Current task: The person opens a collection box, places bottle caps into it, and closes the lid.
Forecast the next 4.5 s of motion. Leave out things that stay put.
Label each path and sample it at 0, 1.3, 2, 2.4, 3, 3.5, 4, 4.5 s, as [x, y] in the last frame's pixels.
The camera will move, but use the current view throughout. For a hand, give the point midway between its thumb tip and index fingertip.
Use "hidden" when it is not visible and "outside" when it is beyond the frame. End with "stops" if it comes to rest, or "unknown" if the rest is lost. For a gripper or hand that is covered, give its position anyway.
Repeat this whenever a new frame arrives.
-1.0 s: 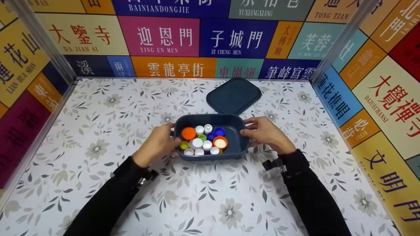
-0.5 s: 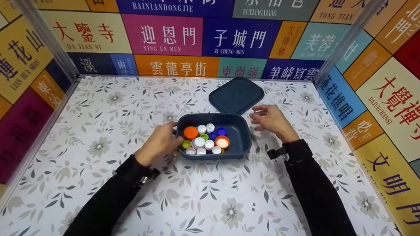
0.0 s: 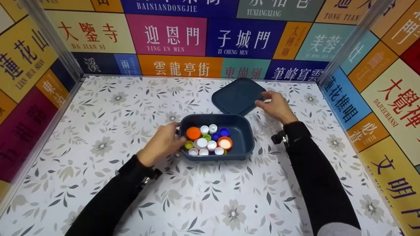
dark blue plastic lid: [239, 96] [240, 97] [241, 100] [244, 99] [248, 88] [246, 89] [232, 101] [227, 102]
left hand: [188, 129] [188, 127] [187, 125] [187, 122] [192, 112] [199, 105] [202, 107] [197, 112]
right hand: [262, 95] [264, 91] [266, 95] [270, 92] [276, 89] [275, 89] [263, 101] [260, 98]

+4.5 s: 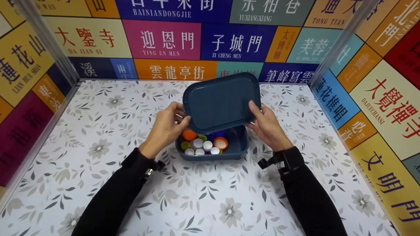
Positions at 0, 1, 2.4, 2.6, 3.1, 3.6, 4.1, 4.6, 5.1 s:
dark blue plastic lid: [222, 102] [222, 118] [214, 130] [213, 131] stops
left hand: [193, 113] [187, 108] [186, 119] [186, 119] [184, 121] [186, 123] [191, 120] [213, 125] [218, 128]
right hand: [253, 98] [253, 110] [245, 117] [245, 118] [243, 119] [243, 120] [242, 118] [226, 122] [221, 124]

